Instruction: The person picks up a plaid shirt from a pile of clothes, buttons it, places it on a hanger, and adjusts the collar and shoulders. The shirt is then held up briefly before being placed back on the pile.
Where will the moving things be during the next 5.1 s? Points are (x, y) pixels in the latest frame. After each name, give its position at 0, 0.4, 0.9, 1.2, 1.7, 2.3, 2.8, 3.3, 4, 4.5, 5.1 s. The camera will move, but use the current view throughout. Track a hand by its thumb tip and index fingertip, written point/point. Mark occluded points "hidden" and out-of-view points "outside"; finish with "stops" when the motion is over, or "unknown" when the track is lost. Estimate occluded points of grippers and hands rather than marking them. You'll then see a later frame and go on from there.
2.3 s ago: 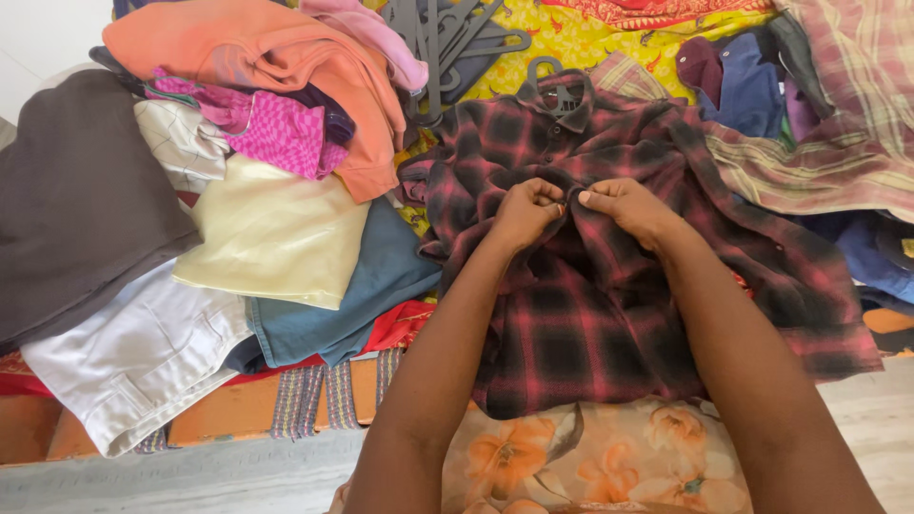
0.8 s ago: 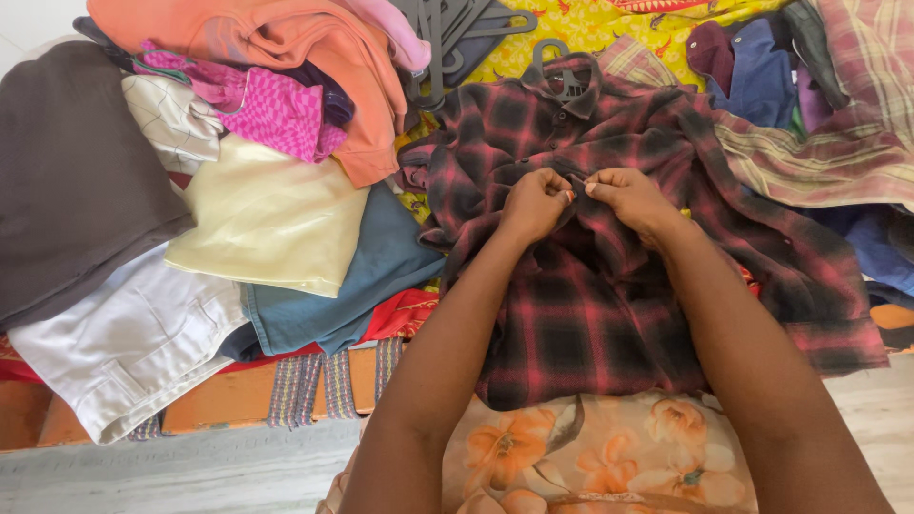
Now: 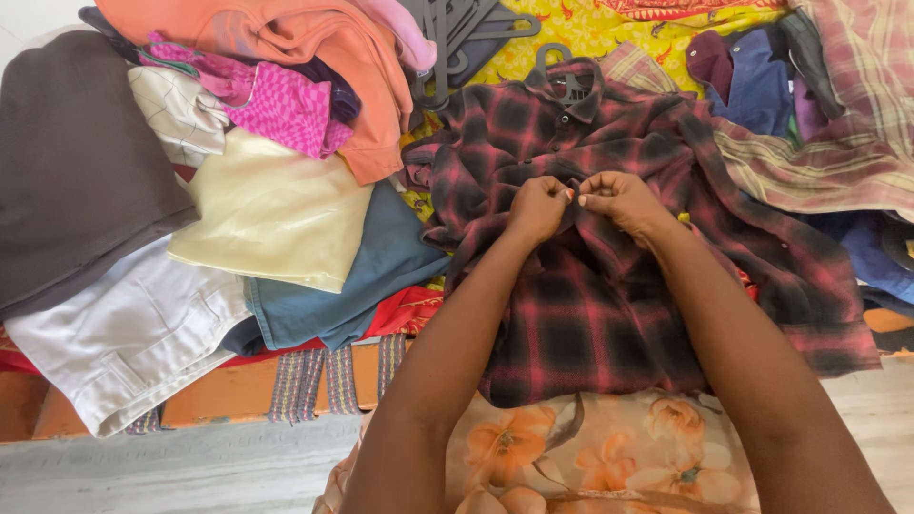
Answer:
red and black plaid shirt: (588, 243) (587, 242) (588, 243) (587, 243) (596, 246) (597, 246) (606, 268) (602, 269) (610, 274) (603, 264) (602, 262)
black plastic hanger: (564, 79) (564, 79) (564, 79) (564, 79) (564, 79) (564, 79) (567, 128) (567, 132) (587, 150) (580, 125) (585, 135)
left hand: (571, 192)/(566, 198) (556, 200)/(560, 209) (564, 188)/(566, 197) (571, 194)/(559, 196) (581, 235)/(582, 239) (543, 229)/(547, 195) (618, 283)/(588, 280) (624, 288)/(586, 288) (545, 176)/(534, 134) (548, 165)/(559, 125) (542, 159)/(545, 136)
right hand: (583, 201)/(582, 195) (568, 210)/(571, 199) (570, 196)/(580, 188) (575, 197)/(580, 192) (602, 196)/(596, 190) (640, 176)/(644, 175) (651, 156)/(671, 129) (612, 173)/(630, 143) (653, 165)/(660, 157) (603, 177)/(597, 155) (622, 160)/(628, 149)

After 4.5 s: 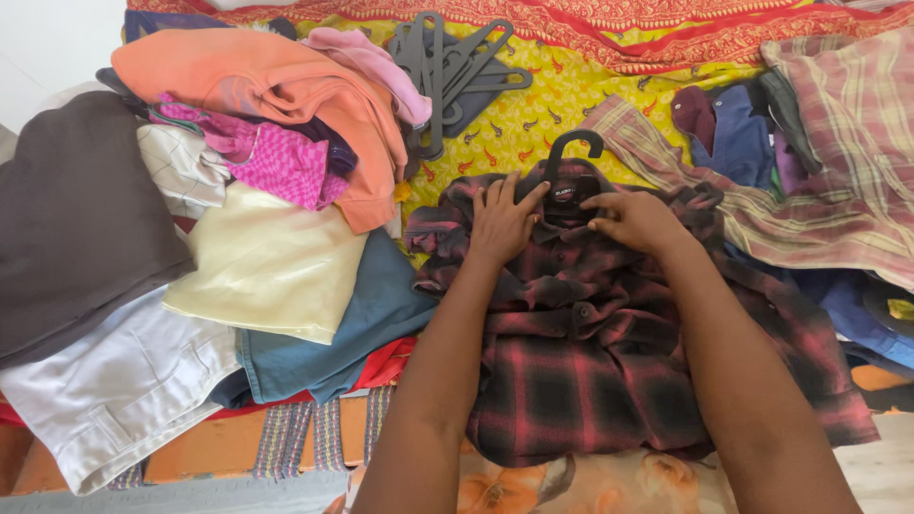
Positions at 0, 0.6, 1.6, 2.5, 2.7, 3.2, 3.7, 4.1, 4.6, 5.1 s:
red and black plaid shirt: (593, 314) (591, 313) (594, 313) (596, 313) (593, 304) (593, 308) (632, 251) (631, 182) (633, 117) (597, 171)
black plastic hanger: (567, 180) (571, 190) (571, 196) (574, 177) (582, 164) (613, 185) (697, 85) (719, 135) (742, 188) (618, 324)
left hand: (538, 216)/(547, 179) (531, 211)/(534, 190) (526, 211)/(523, 180) (543, 183)/(538, 173) (552, 183)/(525, 143) (488, 206)/(482, 189) (469, 182)/(473, 152) (486, 34)/(472, 15) (439, 157)/(471, 135) (511, 320)/(523, 280)
right hand: (591, 229)/(585, 207) (609, 214)/(615, 202) (560, 245)/(557, 240) (639, 200)/(639, 175) (669, 175)/(672, 170) (690, 218)/(685, 194) (828, 130)/(813, 116) (830, 65)/(816, 48) (827, 145)/(812, 124) (686, 292)/(677, 254)

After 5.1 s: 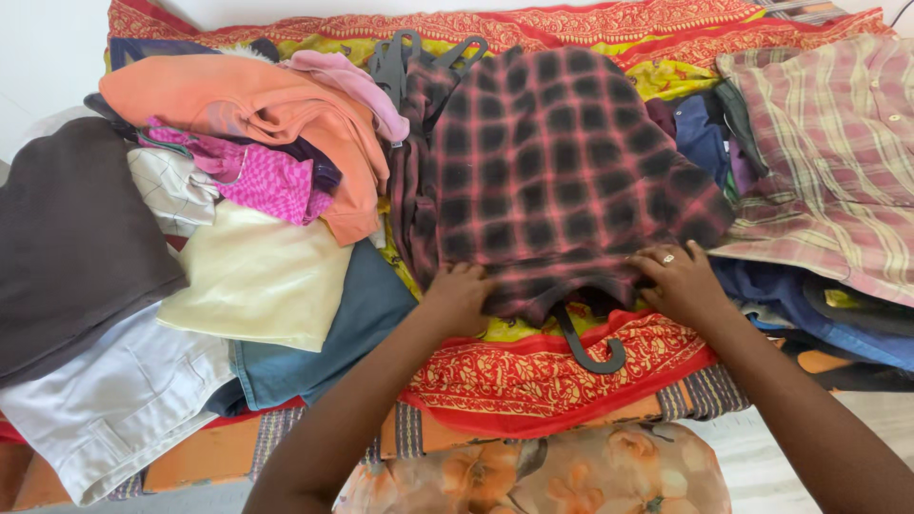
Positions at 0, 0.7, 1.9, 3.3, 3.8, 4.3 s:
red and black plaid shirt: (557, 186) (540, 174) (532, 182) (519, 176) (522, 170) (533, 161)
black plastic hanger: (578, 326) (561, 294) (537, 241) (530, 204) (522, 207) (570, 179)
left hand: (483, 326)/(493, 288) (505, 294)/(540, 239) (506, 273)/(492, 261) (493, 249)/(489, 232) (478, 245)/(476, 229) (564, 261)/(557, 226)
right hand: (643, 295)/(633, 260) (612, 283)/(600, 253) (572, 292)/(607, 295) (529, 265)/(537, 246) (579, 229)/(584, 207) (546, 216)/(553, 203)

